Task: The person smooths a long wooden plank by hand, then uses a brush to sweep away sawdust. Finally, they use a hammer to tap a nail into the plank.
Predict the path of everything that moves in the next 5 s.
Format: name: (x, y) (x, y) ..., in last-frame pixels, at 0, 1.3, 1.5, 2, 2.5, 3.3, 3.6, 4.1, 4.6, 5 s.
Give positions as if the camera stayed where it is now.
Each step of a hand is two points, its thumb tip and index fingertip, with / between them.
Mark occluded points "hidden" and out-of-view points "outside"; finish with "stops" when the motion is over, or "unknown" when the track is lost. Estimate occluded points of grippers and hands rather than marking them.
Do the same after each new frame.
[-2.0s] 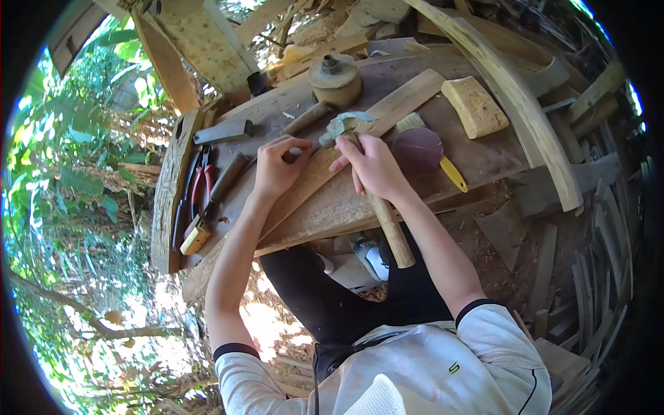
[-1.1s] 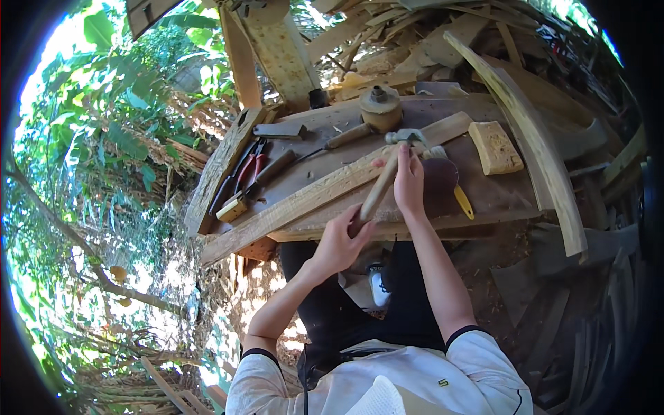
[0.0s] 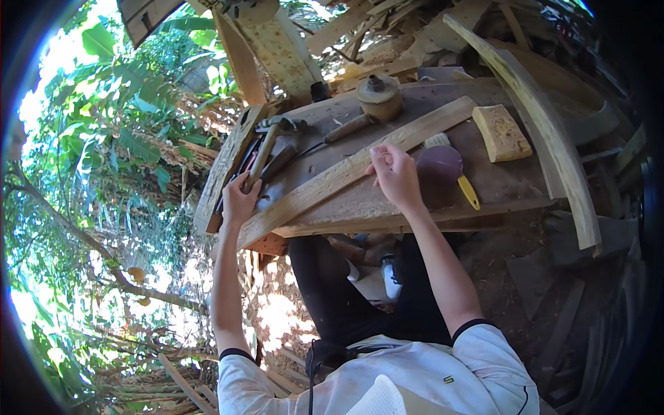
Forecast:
long flat wooden plank: (344, 172) (344, 172) (344, 172) (321, 190) (294, 190) (293, 192) (310, 197) (330, 189) (306, 207) (307, 209)
round purple sandpaper disc: (440, 165) (473, 162) (475, 161) (406, 159) (402, 145) (388, 159) (394, 155) (305, 241) (405, 148) (422, 134)
left hand: (259, 181)/(250, 172) (289, 271)/(298, 270) (243, 270)/(261, 249) (234, 296)/(218, 288) (204, 319)/(206, 294) (190, 315)/(189, 296) (194, 317)/(192, 300) (200, 311)/(199, 294) (183, 323)/(182, 307) (187, 323)/(186, 307)
right hand: (372, 149)/(370, 156) (481, 168)/(505, 162) (476, 171)/(499, 169) (413, 170)/(417, 166) (389, 168)/(380, 152) (386, 172)/(377, 162) (390, 164)/(384, 153) (302, 266)/(289, 255) (394, 154)/(393, 150) (407, 135)/(407, 134)

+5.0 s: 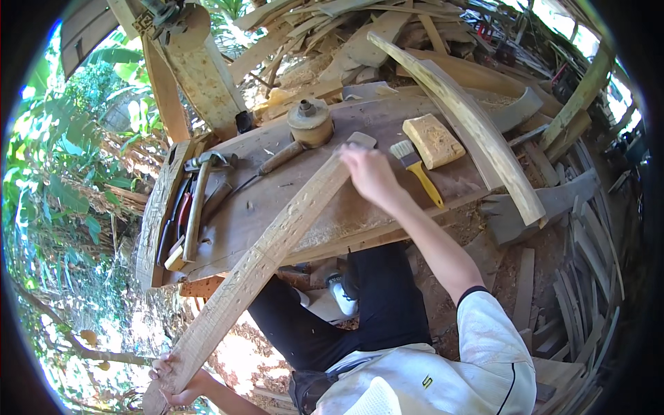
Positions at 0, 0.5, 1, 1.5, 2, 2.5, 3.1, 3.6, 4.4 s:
long flat wooden plank: (268, 252) (275, 253) (296, 242) (294, 235) (304, 224) (308, 233) (303, 227) (307, 226) (305, 239)
round purple sandpaper disc: (355, 154) (299, 223) (271, 274) (287, 250) (268, 264) (270, 301) (270, 273) (267, 293) (305, 218)
left hand: (162, 389)/(154, 372) (190, 379)/(185, 360) (238, 364)/(227, 343) (230, 361)/(219, 310) (267, 336)/(277, 316) (268, 329)/(276, 315) (267, 330)/(260, 318) (271, 326)/(281, 316) (268, 350)/(270, 337)
right hand: (341, 157)/(340, 156) (304, 242)/(293, 233) (278, 307)/(261, 287) (289, 279)/(277, 262) (274, 297)/(256, 283) (287, 331)/(257, 322) (267, 319)/(242, 309) (274, 303)/(247, 292) (308, 239)/(289, 224)

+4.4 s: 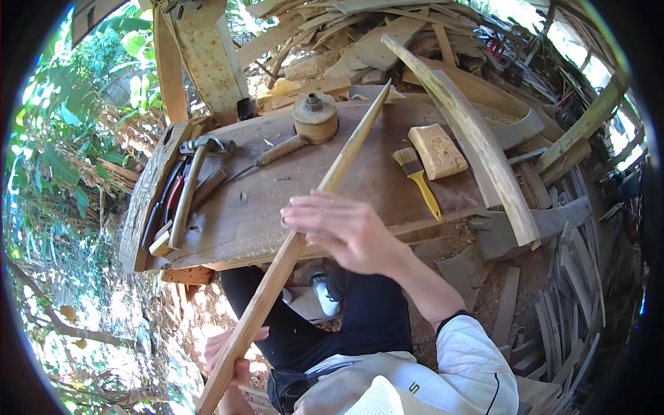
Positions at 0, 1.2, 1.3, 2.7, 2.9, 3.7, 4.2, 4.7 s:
long flat wooden plank: (299, 237) (262, 245) (263, 245) (265, 258) (262, 257) (254, 275) (265, 263) (289, 228)
round purple sandpaper disc: (304, 216) (319, 162) (316, 168) (349, 198) (345, 187) (351, 169) (309, 213) (321, 185)
left hand: (251, 349)/(254, 335) (128, 381)/(131, 361) (128, 380)/(131, 359) (116, 374)/(115, 346) (118, 374)/(116, 347) (133, 401)/(123, 377) (164, 391)/(152, 371) (196, 341)/(203, 319)
right hand: (304, 238)/(287, 220) (320, 164)/(311, 151) (318, 169)/(309, 155) (345, 207)/(340, 196) (333, 206)/(329, 196) (342, 178)/(338, 169) (317, 211)/(308, 198) (317, 192)/(313, 183)

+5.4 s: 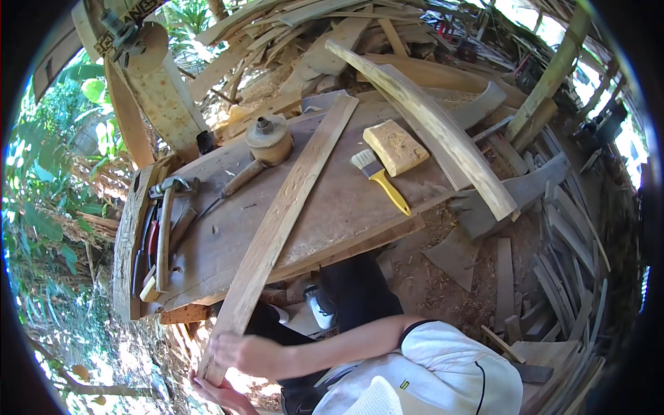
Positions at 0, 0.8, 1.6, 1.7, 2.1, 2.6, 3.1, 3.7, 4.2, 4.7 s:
long flat wooden plank: (278, 223) (284, 223) (281, 220) (279, 220) (279, 226) (282, 222) (281, 233) (279, 235) (281, 241) (278, 248)
round purple sandpaper disc: (226, 350) (257, 265) (229, 353) (232, 352) (265, 258) (243, 300) (229, 326) (249, 252) (255, 243) (263, 221)
left hand: (193, 379)/(188, 369) (200, 375)/(194, 366) (203, 372)/(196, 363) (203, 374)/(197, 364) (203, 369)/(203, 359) (232, 362)/(213, 362) (237, 364)/(212, 370) (239, 363)/(216, 371) (234, 372)/(213, 376) (230, 374)/(207, 380)
right hand: (235, 359)/(218, 348) (258, 290)/(242, 276) (237, 359)/(218, 345) (241, 359)/(222, 347) (272, 272)/(259, 258) (250, 320)/(232, 308) (236, 327)/(220, 317) (250, 270)/(241, 262) (260, 248)/(252, 242) (264, 239)/(257, 231)

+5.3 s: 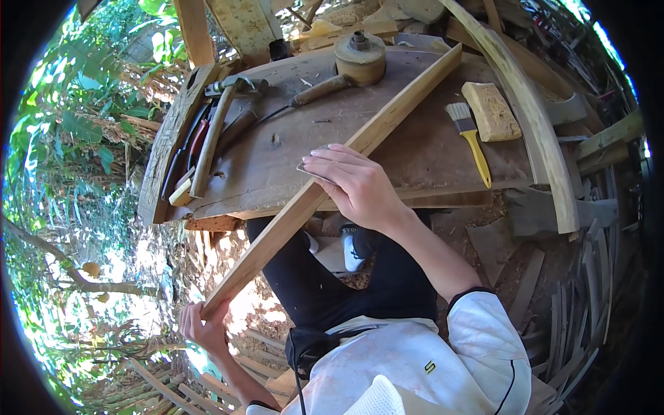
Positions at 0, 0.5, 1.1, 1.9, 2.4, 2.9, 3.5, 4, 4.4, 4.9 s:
long flat wooden plank: (329, 176) (334, 179) (331, 174) (321, 193) (317, 208) (315, 209) (315, 204) (325, 180) (334, 179) (331, 190)
round purple sandpaper disc: (316, 169) (324, 178) (349, 142) (349, 130) (327, 169) (380, 110) (354, 144) (327, 178) (334, 178) (337, 176)
left hand: (224, 300)/(204, 307) (280, 254)/(257, 243) (284, 238)/(266, 243) (268, 273)/(251, 279) (251, 304)/(237, 308) (246, 305)/(231, 309) (241, 298)/(227, 305) (270, 254)/(256, 263) (283, 252)/(267, 250) (235, 333)/(232, 328)
right hand: (317, 182)/(311, 168) (324, 189)/(316, 173) (345, 159)/(339, 142) (350, 148)/(341, 131) (338, 167)/(328, 154) (364, 129)/(359, 118) (352, 157)/(347, 142) (327, 194)/(319, 175) (333, 195)/(327, 179) (342, 192)/(332, 179)

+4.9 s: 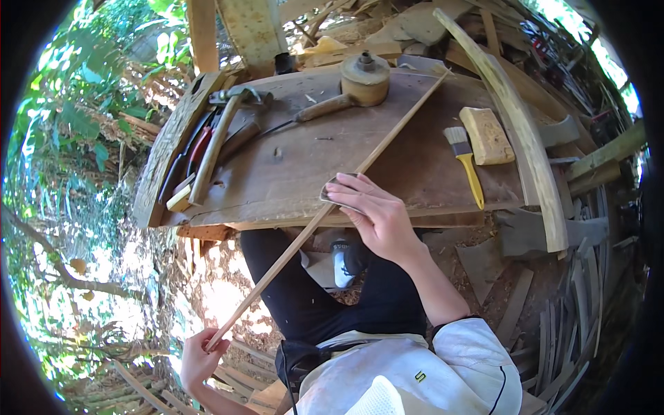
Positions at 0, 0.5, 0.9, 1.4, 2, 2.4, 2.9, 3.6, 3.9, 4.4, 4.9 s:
long flat wooden plank: (328, 206) (331, 194) (337, 188) (340, 189) (319, 213) (319, 212) (328, 197) (338, 208) (334, 224) stops
round purple sandpaper disc: (338, 193) (299, 244) (269, 305) (325, 208) (354, 189) (378, 158) (286, 247) (283, 234) (375, 157) (376, 157) (423, 133)
left hand: (226, 342)/(223, 336) (244, 316)/(232, 307) (261, 316)/(251, 303) (250, 320)/(234, 304) (203, 340)/(189, 323) (200, 335)/(185, 319) (221, 329)/(201, 309) (231, 328)/(210, 308) (215, 343)/(198, 325) (209, 355)/(193, 336) (208, 350)/(190, 332)
right hand: (342, 208)/(333, 196) (312, 248)/(297, 236) (280, 306)/(265, 295) (323, 224)/(316, 211) (363, 191)/(356, 177) (373, 180)/(364, 169) (295, 255)/(278, 244) (297, 247)/(284, 235) (370, 175)/(360, 161) (383, 157)/(376, 148) (411, 145)/(402, 135)

